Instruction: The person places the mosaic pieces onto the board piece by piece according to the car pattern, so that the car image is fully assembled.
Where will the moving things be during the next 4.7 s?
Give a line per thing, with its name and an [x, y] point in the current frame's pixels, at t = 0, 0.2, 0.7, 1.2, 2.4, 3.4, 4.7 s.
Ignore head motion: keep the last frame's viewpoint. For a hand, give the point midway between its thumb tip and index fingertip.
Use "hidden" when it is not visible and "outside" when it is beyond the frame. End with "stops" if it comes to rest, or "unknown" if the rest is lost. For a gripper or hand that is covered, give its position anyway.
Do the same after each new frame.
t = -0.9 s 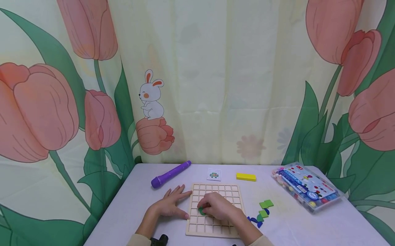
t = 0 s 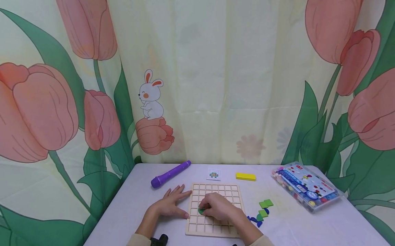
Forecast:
light green square tile: [268, 203] [268, 203] [268, 203] [268, 203] [268, 203] [269, 202] [252, 193]
right hand: [203, 214] [204, 211] [215, 201] [234, 198] [263, 199] [270, 205] [254, 194]

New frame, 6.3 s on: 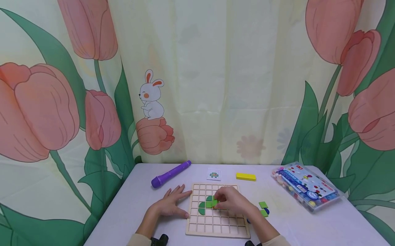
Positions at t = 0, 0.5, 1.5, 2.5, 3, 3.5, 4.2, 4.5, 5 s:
light green square tile: [214, 203] [210, 208] [208, 211] stops
right hand: [215, 206] [212, 212] [210, 216] [221, 201] [237, 198] [252, 199] [264, 204] [264, 206] [261, 205]

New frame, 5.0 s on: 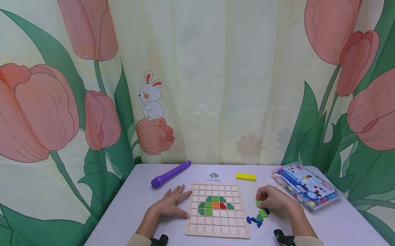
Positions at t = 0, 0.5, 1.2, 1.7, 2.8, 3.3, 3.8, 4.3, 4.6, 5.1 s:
light green square tile: [259, 204] [255, 199] [242, 193] [230, 191] [217, 207] [216, 211] stops
right hand: [260, 205] [257, 199] [244, 193] [233, 192] [219, 210] [219, 214] [218, 216] [218, 216] [221, 210] [234, 199]

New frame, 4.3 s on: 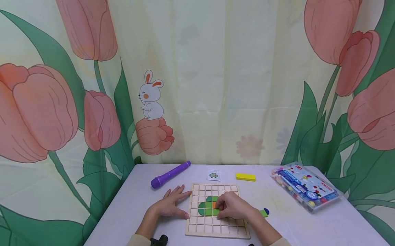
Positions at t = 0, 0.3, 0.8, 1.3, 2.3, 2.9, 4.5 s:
light green square tile: [264, 213] [264, 213] [264, 213] [264, 213] [262, 213] [259, 209] [240, 192]
right hand: [218, 216] [221, 210] [233, 199] [246, 200] [264, 213] [260, 211] [242, 194]

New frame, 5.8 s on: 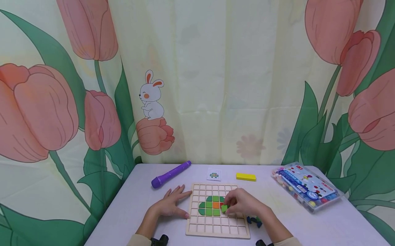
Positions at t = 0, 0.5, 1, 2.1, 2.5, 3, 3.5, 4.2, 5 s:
dark green quarter-circle tile: [259, 219] [259, 219] [259, 219] [259, 219] [259, 219] [259, 219] [259, 218] [256, 214] [256, 211]
right hand: [226, 211] [225, 214] [225, 214] [231, 209] [241, 205] [253, 208] [262, 216] [259, 214] [257, 214]

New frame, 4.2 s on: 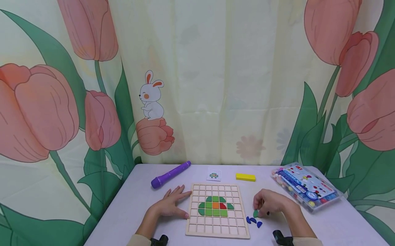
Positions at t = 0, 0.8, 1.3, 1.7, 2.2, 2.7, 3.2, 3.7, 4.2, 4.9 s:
dark green quarter-circle tile: [256, 214] [255, 211] [257, 210] [254, 209] [250, 202] [245, 198] [238, 201] [233, 204] [232, 210] [233, 213]
right hand: [259, 214] [257, 214] [258, 213] [255, 211] [250, 205] [244, 197] [238, 201] [235, 205] [233, 211] [233, 213]

